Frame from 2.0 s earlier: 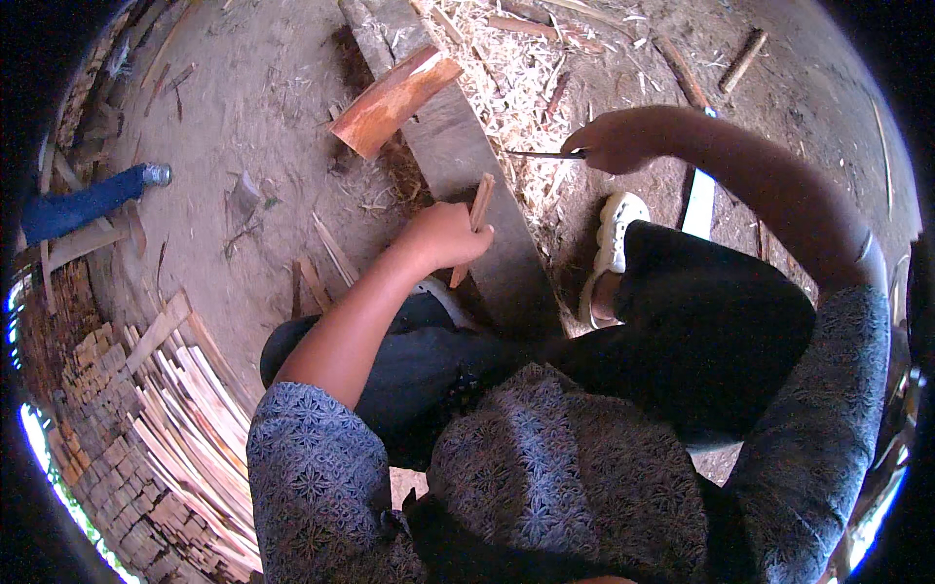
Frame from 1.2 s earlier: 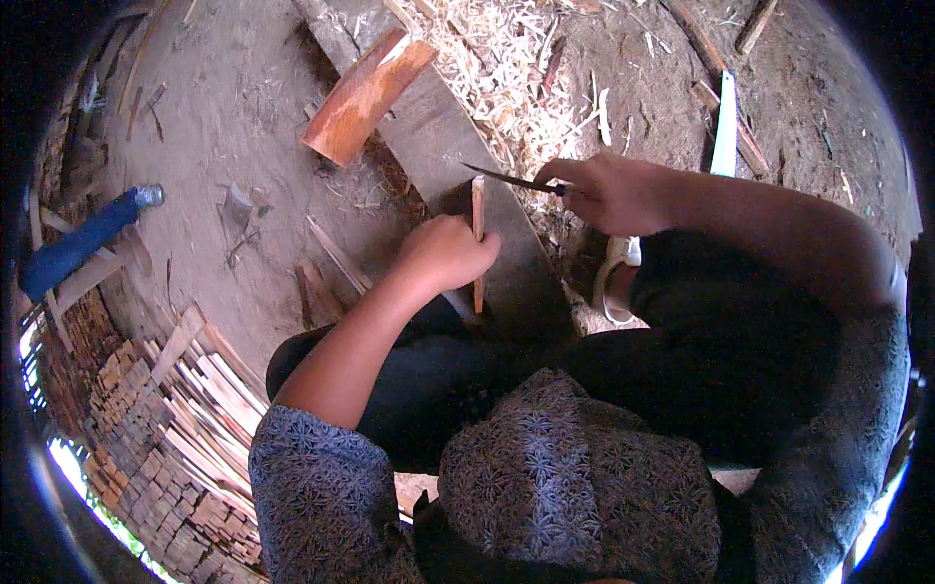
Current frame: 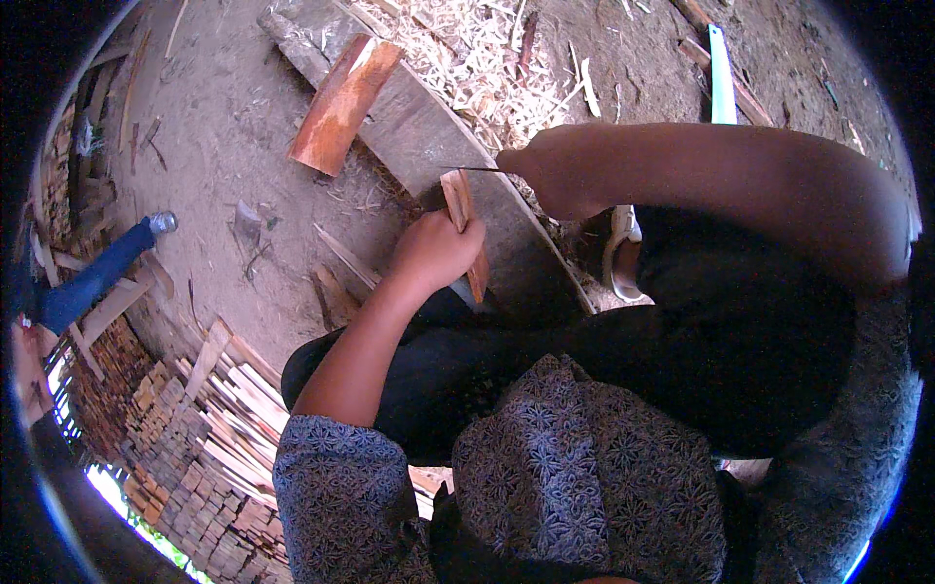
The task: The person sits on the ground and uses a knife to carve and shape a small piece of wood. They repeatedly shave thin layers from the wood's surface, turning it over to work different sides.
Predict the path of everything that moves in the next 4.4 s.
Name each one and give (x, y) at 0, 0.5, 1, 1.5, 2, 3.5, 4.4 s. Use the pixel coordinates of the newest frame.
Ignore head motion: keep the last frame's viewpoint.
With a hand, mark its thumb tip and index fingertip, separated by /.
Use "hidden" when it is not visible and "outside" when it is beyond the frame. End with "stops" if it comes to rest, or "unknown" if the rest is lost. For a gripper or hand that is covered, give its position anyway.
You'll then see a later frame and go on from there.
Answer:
left hand: (476, 220)/(459, 240) (473, 222)/(459, 245) (469, 220)/(463, 239) (469, 219)/(464, 241) (472, 219)/(466, 250) (478, 218)/(471, 256) (470, 224)/(477, 258)
right hand: (556, 193)/(520, 170) (544, 178)/(509, 153) (552, 188)/(504, 164) (541, 197)/(491, 168) (528, 172)/(495, 157) (547, 190)/(499, 160) (536, 186)/(484, 164)

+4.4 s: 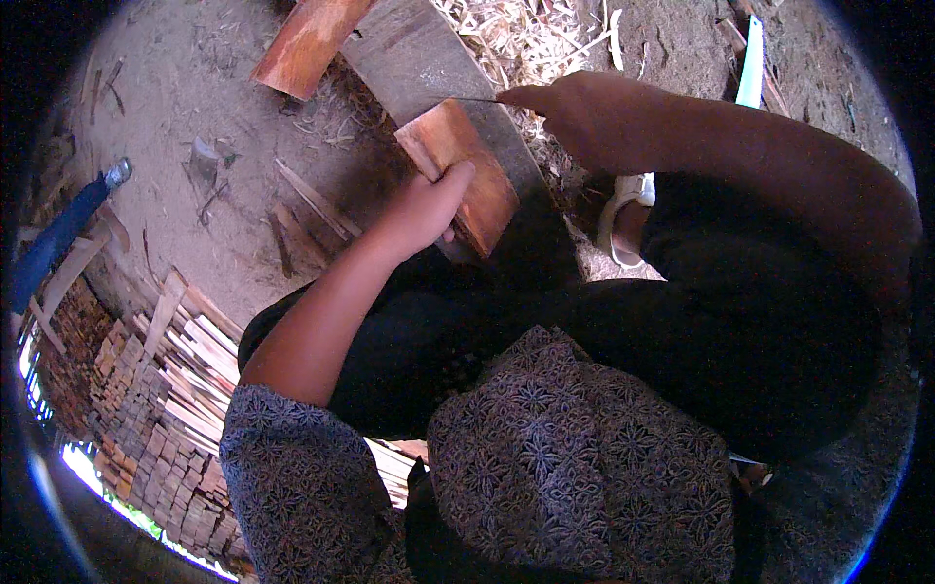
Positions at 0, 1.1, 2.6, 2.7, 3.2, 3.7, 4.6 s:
small flat orange wood piece: (460, 174) (467, 156) (491, 155) (491, 154) (490, 157) (482, 157) (488, 149)
curved dark-bladed knife: (494, 101) (500, 79) (502, 83) (499, 81) (507, 90) (506, 83) (514, 83)
left hand: (466, 162)/(468, 202) (468, 129)/(457, 130) (475, 112)/(481, 130) (475, 111)/(481, 131) (473, 112)/(480, 131) (462, 113)/(476, 127) (467, 103)/(477, 115)
right hand: (557, 129)/(496, 94) (546, 95)/(514, 76) (550, 107)/(523, 78) (549, 101)/(521, 73) (545, 119)/(527, 93) (552, 106)/(521, 76) (580, 117)/(526, 81)

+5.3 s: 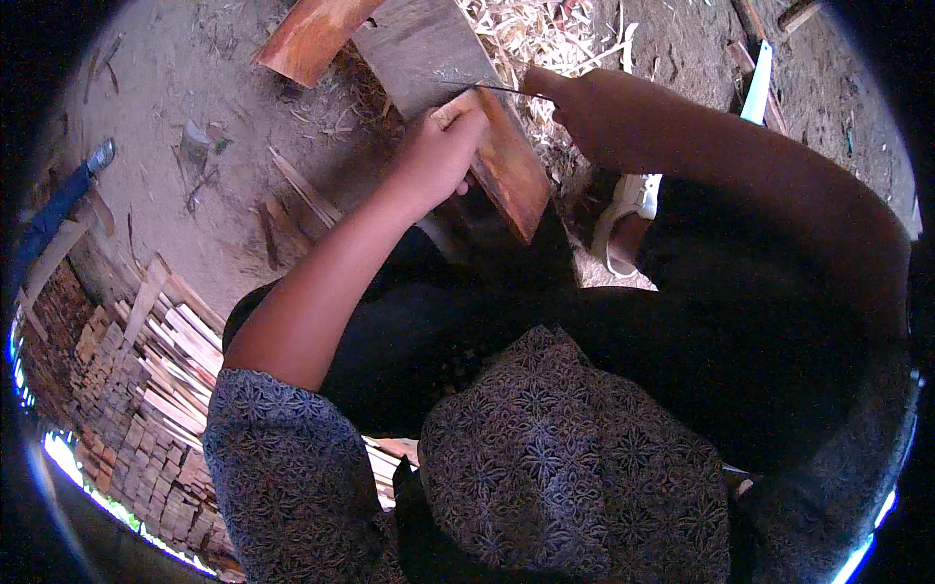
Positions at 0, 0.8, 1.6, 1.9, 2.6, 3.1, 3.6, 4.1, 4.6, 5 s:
small flat orange wood piece: (497, 161) (499, 160) (465, 176) (467, 171) (489, 150) (495, 145) (489, 154) (477, 160) outside outside
curved dark-bladed knife: (516, 91) (516, 90) (551, 89) (542, 107) (548, 102) (531, 107) (516, 102) (525, 102) outside outside
left hand: (479, 113)/(488, 129) (482, 107)/(491, 124) (483, 144)/(443, 156) (484, 117)/(453, 134) (500, 134)/(468, 153) (504, 145)/(472, 160) (502, 141)/(471, 156) (492, 135)/(458, 152) (298, 79)/(325, 61) (229, 71)/(250, 22)
right hand: (571, 125)/(531, 83) (578, 123)/(540, 87) (615, 116)/(569, 87) (590, 135)/(564, 110) (627, 151)/(589, 116) (607, 155)/(570, 117) (592, 148)/(545, 104) (579, 133)/(550, 107) outside outside

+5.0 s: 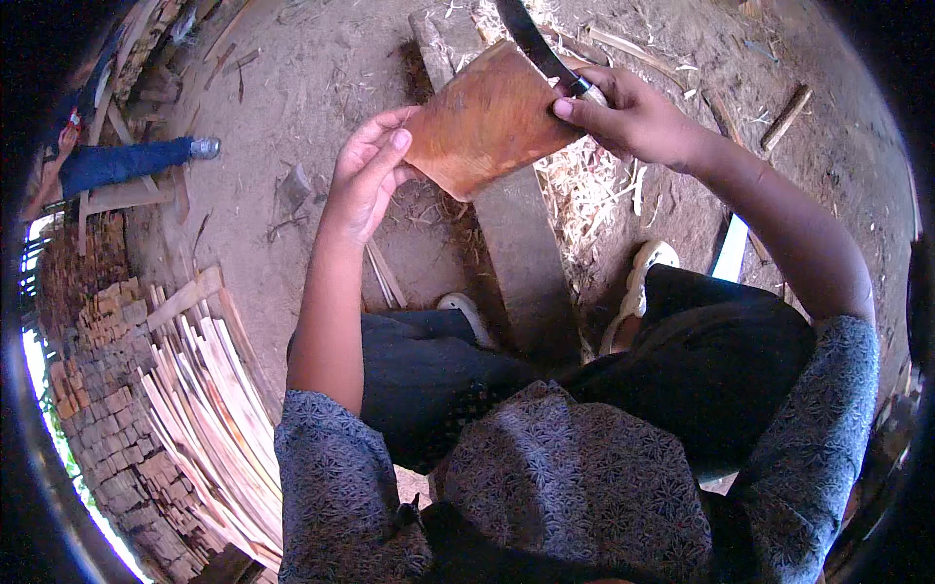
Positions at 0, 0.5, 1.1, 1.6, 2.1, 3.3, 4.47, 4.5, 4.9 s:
small flat orange wood piece: (489, 120) (468, 122) (459, 106) (436, 86) (471, 126) (495, 228) (487, 226) (487, 226) (492, 242)
curved dark-bladed knife: (558, 70) (569, 53) (565, 69) (553, 70) (528, 68) (551, 204) (551, 189) (552, 194) (556, 205)
left hand: (415, 136)/(424, 114) (443, 129)/(444, 108) (440, 118)/(434, 96) (432, 115)/(427, 94) (324, 157)/(408, 116) (501, 232)/(487, 222) (491, 221)/(474, 208) (493, 219)/(476, 204) (508, 223)/(491, 213)
right hand: (554, 105)/(558, 116) (566, 73)/(576, 89) (561, 86)/(577, 106) (557, 83)/(562, 112) (529, 107)/(530, 111) (574, 230)/(558, 210) (578, 211)/(562, 198) (581, 210)/(565, 199) (580, 214)/(567, 209)

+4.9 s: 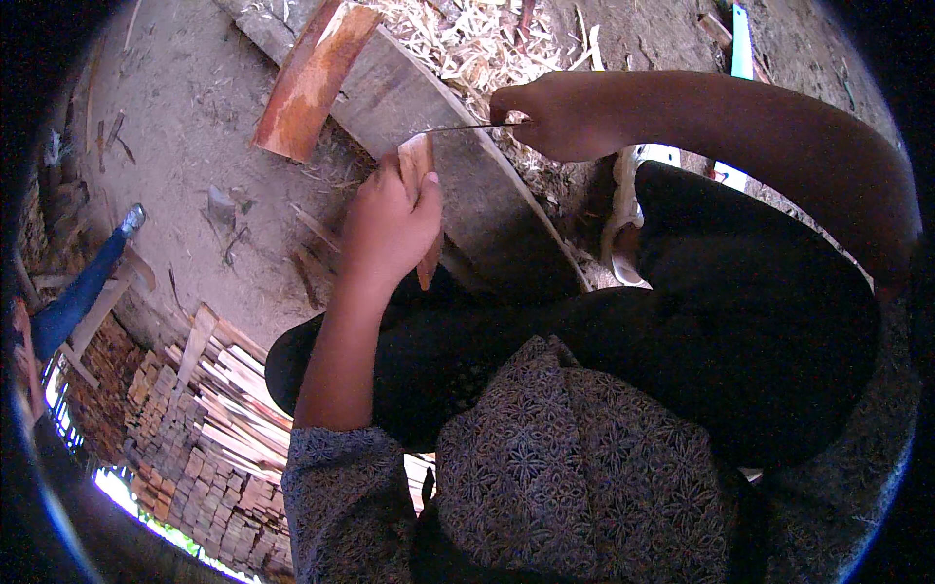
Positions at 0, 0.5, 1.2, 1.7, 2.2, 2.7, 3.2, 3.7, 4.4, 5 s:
small flat orange wood piece: (422, 204) (460, 189) (457, 196) (448, 193) (452, 181) (459, 178) (462, 177) (459, 178) (461, 176) (444, 181)
curved dark-bladed knife: (485, 126) (498, 135) (485, 141) (477, 145) (491, 142) (478, 147) (477, 150) (483, 143) stops
left hand: (431, 176)/(408, 164) (469, 212)/(444, 222) (462, 202)/(438, 237) (457, 199)/(442, 216) (463, 181)/(437, 160) (467, 184)/(451, 167) (468, 183)/(449, 169) (467, 184)/(446, 169) (467, 180)/(448, 164) (454, 180)/(436, 163)
right hand: (523, 130)/(504, 123) (553, 153)/(523, 134) (552, 157)/(514, 134) (544, 164)/(512, 142) (541, 159)/(508, 136) (542, 167)/(510, 147) (528, 160)/(512, 142) (514, 157)/(502, 141) (520, 154)/(491, 140) (548, 168)/(499, 135)

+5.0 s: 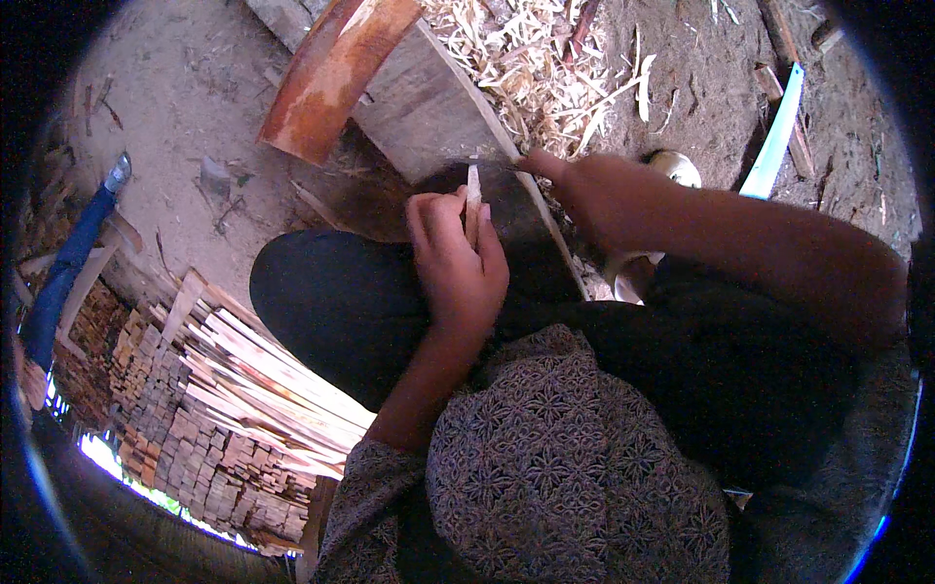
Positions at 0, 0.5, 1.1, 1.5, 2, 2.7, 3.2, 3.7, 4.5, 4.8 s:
curved dark-bladed knife: (511, 166) (520, 178) (526, 183) (532, 168) (530, 166) (531, 183) (534, 172) (533, 162) (534, 165) (534, 141)
right hand: (576, 204)/(531, 160) (578, 213)/(541, 173) (577, 217)/(567, 189) (572, 209)/(571, 188) (573, 205)/(569, 183) (581, 223)/(582, 201) (585, 224)/(578, 190) (589, 197)/(578, 174) (580, 199)/(579, 185) (591, 172)/(595, 161)

